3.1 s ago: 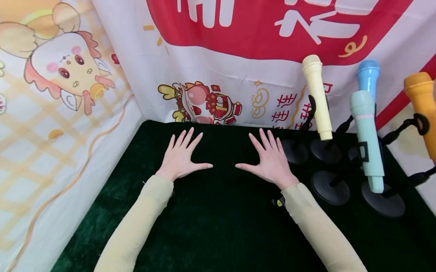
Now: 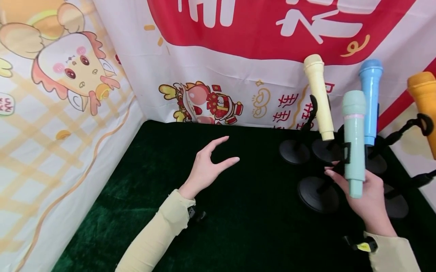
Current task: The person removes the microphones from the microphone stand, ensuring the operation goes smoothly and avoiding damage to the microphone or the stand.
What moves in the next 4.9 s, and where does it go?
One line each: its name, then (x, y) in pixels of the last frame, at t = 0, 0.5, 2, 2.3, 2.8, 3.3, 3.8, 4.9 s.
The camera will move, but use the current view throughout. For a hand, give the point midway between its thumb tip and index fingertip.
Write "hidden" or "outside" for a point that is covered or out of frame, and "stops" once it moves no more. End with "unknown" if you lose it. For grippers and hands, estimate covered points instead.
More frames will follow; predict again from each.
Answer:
mint green microphone: (354, 143) (304, 138) (254, 140) (254, 140) (254, 141) (254, 140) (255, 140) (255, 137)
black microphone stand: (326, 184) (287, 180) (247, 177) stops
left hand: (228, 146) (228, 142) (249, 123) (251, 127) (253, 128) (254, 127) (254, 127) (256, 123)
right hand: (328, 167) (284, 165) (243, 161) stops

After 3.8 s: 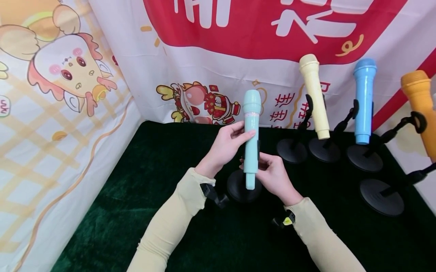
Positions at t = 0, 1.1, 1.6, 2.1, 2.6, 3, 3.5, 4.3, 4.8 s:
mint green microphone: (251, 140) (252, 136) (252, 131) (251, 126) (251, 125) (251, 125) (251, 125) (251, 125) (251, 121)
left hand: (251, 127) (252, 123) (252, 118) (251, 112) (250, 116) (247, 121) (247, 128) (249, 130) (249, 126)

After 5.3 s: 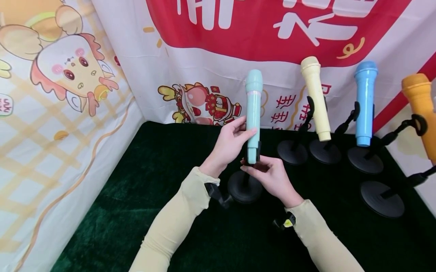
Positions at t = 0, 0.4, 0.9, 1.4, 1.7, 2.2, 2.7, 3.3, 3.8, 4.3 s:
mint green microphone: (253, 116) (254, 115) (244, 97) (222, 97) (214, 104) (204, 117) (194, 126) (178, 134) (163, 139) (157, 140)
left hand: (252, 121) (249, 120) (239, 107) (220, 106) (213, 113) (201, 124) (190, 133) (174, 139) (159, 144) (147, 147)

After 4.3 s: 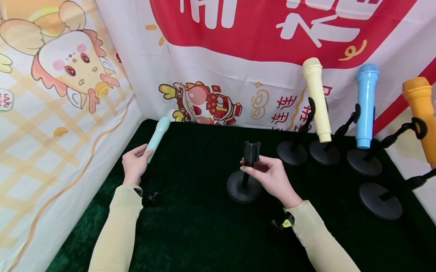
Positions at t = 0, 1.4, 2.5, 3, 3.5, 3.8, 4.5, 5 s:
mint green microphone: (157, 138) (147, 145) stops
black microphone stand: (246, 178) hidden (248, 178) (249, 178) (282, 173) (313, 171) (346, 175) (352, 178)
left hand: (146, 145) (138, 142) (188, 140) (205, 146) (214, 147) stops

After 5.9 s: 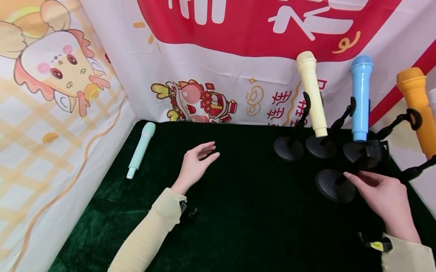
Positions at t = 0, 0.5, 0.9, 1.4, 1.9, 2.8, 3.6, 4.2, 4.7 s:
cream yellow microphone: (313, 94) (313, 94) (313, 94) (313, 94) (313, 94) (311, 94) (288, 107) (265, 123) (253, 131)
black microphone stand: (293, 139) (293, 139) (293, 139) (293, 139) (294, 139) (288, 142) (274, 156) (257, 169) (245, 176)
right hand: (349, 175) (337, 169) (321, 152) (297, 128) (295, 122) (289, 125) (269, 140) (250, 154) (240, 162)

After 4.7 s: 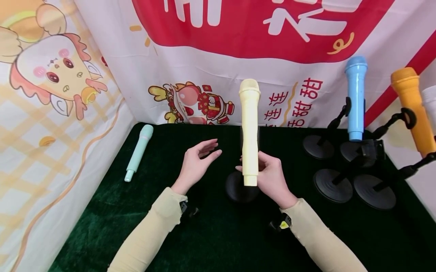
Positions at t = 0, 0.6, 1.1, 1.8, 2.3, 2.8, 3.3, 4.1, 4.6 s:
cream yellow microphone: (250, 132) (248, 137) (249, 138) (249, 138) (249, 137) (250, 134) (251, 129) (250, 120) (250, 116)
left hand: (215, 144) (221, 141) (229, 128) (248, 126) (249, 124) (249, 121) (250, 116) (250, 107) (249, 103)

